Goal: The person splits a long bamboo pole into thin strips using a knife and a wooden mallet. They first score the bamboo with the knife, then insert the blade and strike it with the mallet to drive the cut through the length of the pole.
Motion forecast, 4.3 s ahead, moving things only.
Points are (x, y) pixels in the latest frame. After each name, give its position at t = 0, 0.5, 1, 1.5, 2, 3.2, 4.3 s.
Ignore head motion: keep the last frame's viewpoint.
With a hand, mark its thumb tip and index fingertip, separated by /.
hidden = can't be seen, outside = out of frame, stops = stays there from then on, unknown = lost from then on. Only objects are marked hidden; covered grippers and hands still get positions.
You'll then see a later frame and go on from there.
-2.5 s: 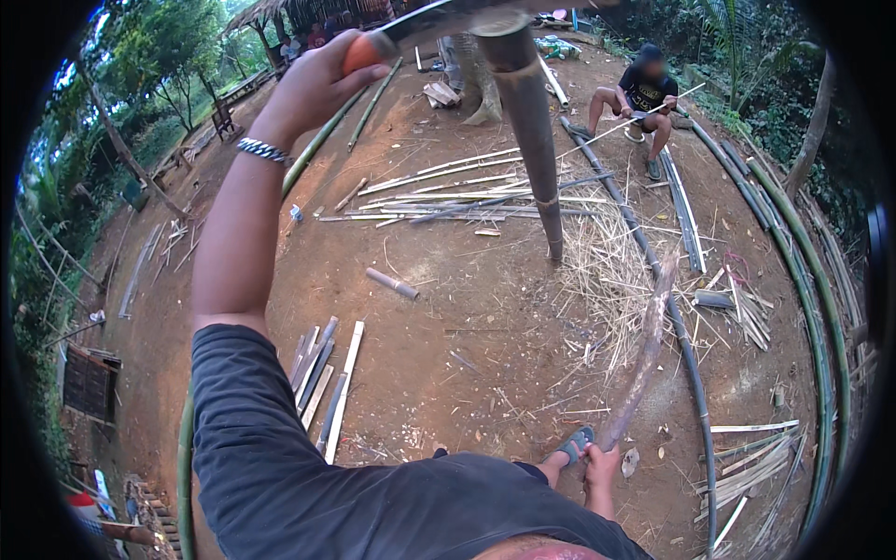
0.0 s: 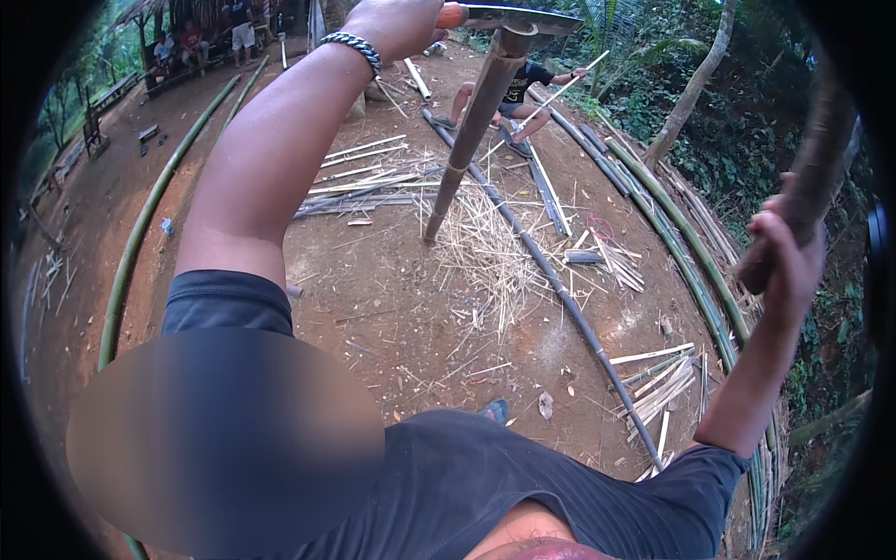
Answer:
machete with orange handle: (490, 17) (519, 27) (520, 41) (542, 49) (525, 43) (520, 66) (490, 94)
wooden stick mallet: (819, 161) (647, 133) (846, 197) (849, 214) (657, 138) (784, 180) (635, 146)
left hand: (460, 29)/(460, 18) (475, 33)/(471, 25) (484, 31)/(482, 28) (490, 76)/(475, 60) (479, 59)/(468, 45) (464, 86)/(458, 75) (454, 97)/(443, 100)
right hand: (791, 227)/(803, 192) (655, 244)/(660, 210) (786, 181)/(791, 165) (821, 199)/(830, 181) (661, 243)/(668, 220) (718, 176)/(736, 164) (616, 242)/(624, 227)

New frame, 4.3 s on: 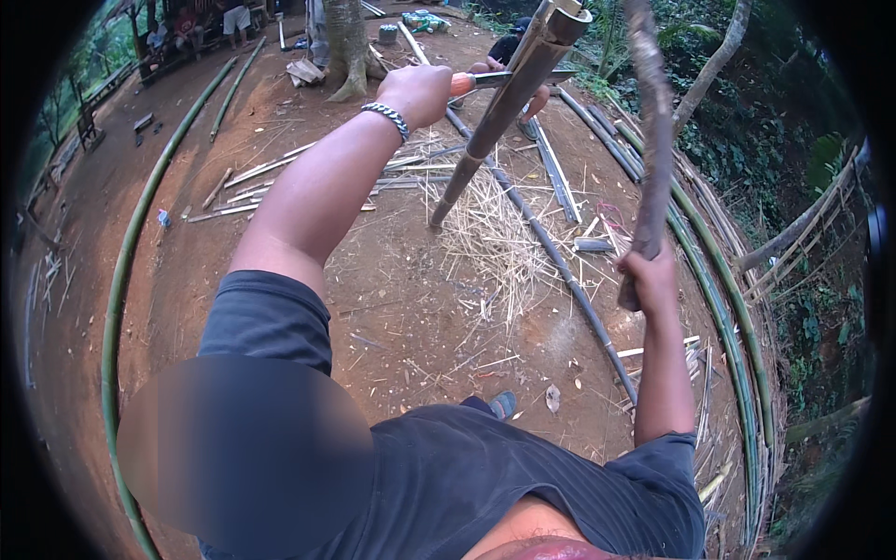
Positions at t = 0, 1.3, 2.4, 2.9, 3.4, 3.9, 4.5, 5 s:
machete with orange handle: (490, 80) (480, 52) (457, 34) (452, 42) (458, 48) (449, 53) (474, 92) (469, 85)
wooden stick mallet: (655, 147) (578, 119) (685, 47) (576, 61) (533, 109) (584, 90) (651, 70) (665, 58)
left hand: (448, 84)/(434, 87) (437, 58)/(435, 58) (419, 38)/(419, 38) (419, 45)/(415, 47) (423, 50)/(418, 51) (408, 53)/(411, 53) (443, 101)/(441, 102) (438, 94)/(441, 92)
right hand: (631, 253)/(638, 235) (582, 198)/(585, 188) (666, 33)/(686, 31) (570, 131)/(580, 126) (549, 147)/(558, 141) unknown

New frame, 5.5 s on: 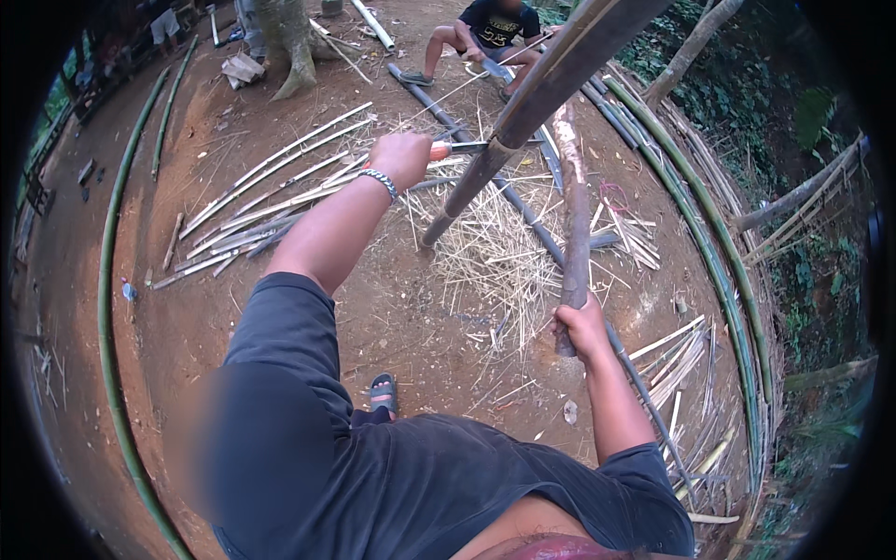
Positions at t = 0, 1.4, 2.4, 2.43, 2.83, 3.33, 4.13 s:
machete with orange handle: (466, 147) (438, 162) (439, 160) (438, 162) (434, 172) (436, 169) (444, 189)
wooden stick mallet: (577, 228) (530, 228) (680, 163) (675, 170) (558, 174) (507, 216) (590, 160)
left hand: (417, 160)/(416, 156) (418, 169)/(405, 174) (424, 166)/(407, 171) (422, 169)/(406, 174) (418, 176)/(402, 180) (424, 172)/(405, 175) (427, 198)/(417, 201)
right hand: (560, 307)/(565, 296) (520, 295)/(526, 286) (632, 178)/(648, 166) (622, 180)/(639, 168) (546, 243)/(555, 235) (502, 265)/(507, 259) (557, 221)/(563, 214)

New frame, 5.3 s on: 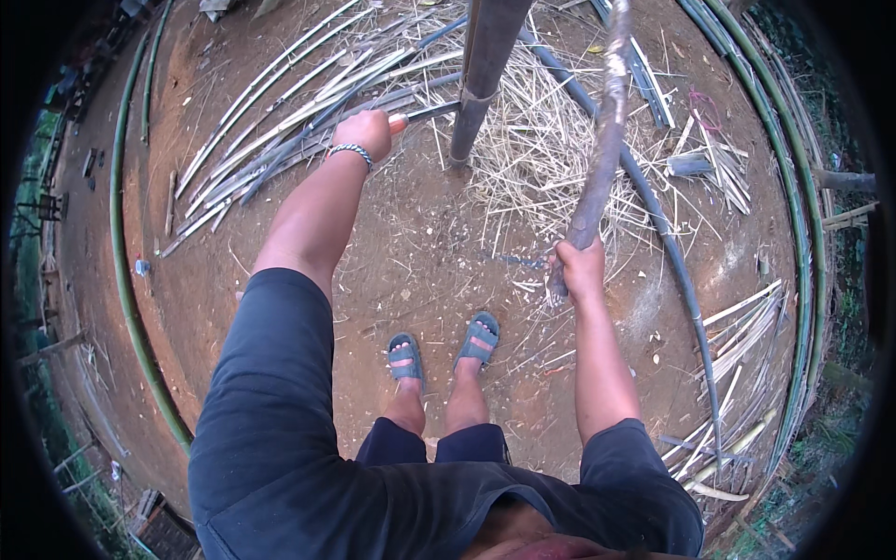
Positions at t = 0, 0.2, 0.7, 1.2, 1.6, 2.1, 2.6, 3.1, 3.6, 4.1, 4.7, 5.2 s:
machete with orange handle: (426, 113) (433, 112) (444, 115) (450, 143) (461, 173) (437, 222) stops
wooden stick mallet: (606, 147) (567, 146) (616, 245) (613, 287) stops
dark bamboo pole: (487, 56) (485, 66) (552, 22) outside hidden hidden hidden hidden outside outside outside outside
left hand: (399, 123)/(381, 131) (405, 125)/(385, 131) (423, 121)/(399, 128) (447, 170)/(423, 161) (451, 218)/(431, 205) (506, 322)/(492, 225) unknown
right hand: (555, 244)/(564, 236) (523, 248)/(532, 242) (580, 318)/(590, 314) (702, 193)/(756, 168) unknown

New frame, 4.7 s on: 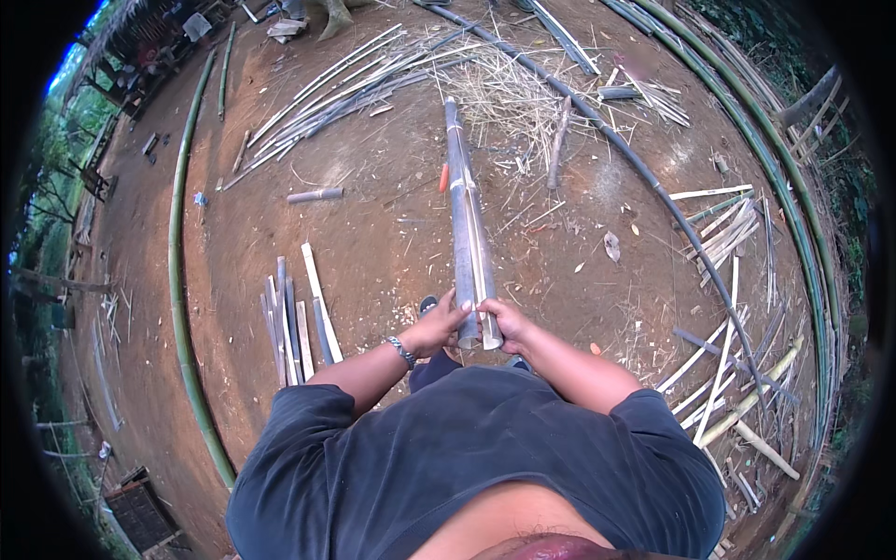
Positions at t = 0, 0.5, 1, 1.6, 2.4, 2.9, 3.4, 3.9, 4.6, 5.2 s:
dark bamboo pole: (468, 224) (466, 230) (460, 219) (465, 218) (478, 208) (522, 194) (501, 201) (524, 201) (499, 213) (342, 109)
split bamboo half: hidden (456, 240) (460, 239) (438, 248) (427, 245) (359, 219) (384, 223) (357, 220) (371, 190) (371, 190)
left hand: (469, 303)/(470, 292) (472, 320)/(473, 329) (452, 339)/(450, 337) (411, 344)/(416, 340) (393, 339)/(395, 339) (331, 306)/(337, 311) (359, 292)/(377, 302) (319, 310)/(329, 317) (533, 292)/(508, 257) (293, 146)/(299, 134)
right hand: (480, 304)/(468, 307) (467, 336)/(465, 330) (472, 346)/(478, 331) (489, 351)/(488, 325) (520, 345)/(510, 319) (583, 319)/(570, 307) (555, 300)/(533, 308) (573, 278)/(560, 283) (522, 231)/(503, 247) (432, 184)/(426, 186)

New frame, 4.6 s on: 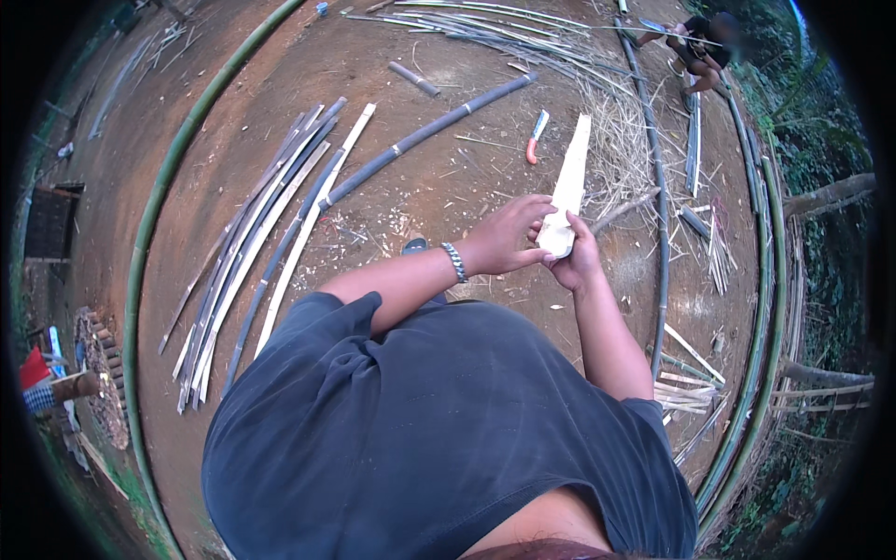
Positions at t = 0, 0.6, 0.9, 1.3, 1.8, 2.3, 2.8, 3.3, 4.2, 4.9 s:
machete with orange handle: (536, 136) (536, 136) (536, 136) (536, 136) (545, 126) (546, 124) (588, 177) (647, 198) (712, 137) (684, 110)
dark bamboo pole: (570, 182) (543, 18) outside (478, 22) (399, 103) (410, 96) (496, 16) outside (676, 121) (670, 118)
left hand: (547, 255)/(553, 213) (494, 2)/(499, 3) outside outside outside outside outside outside (683, 139)/(676, 107) (657, 130)/(661, 107)
right hand: (570, 213)/(545, 213) (540, 124)/(528, 126) (541, 262)/(555, 268) (541, 225)/(548, 233) (527, 155)/(534, 157) (527, 151)/(532, 156) (562, 207)/(563, 213) (602, 224)/(603, 231) (647, 216)/(661, 215) (642, 209)/(658, 199)

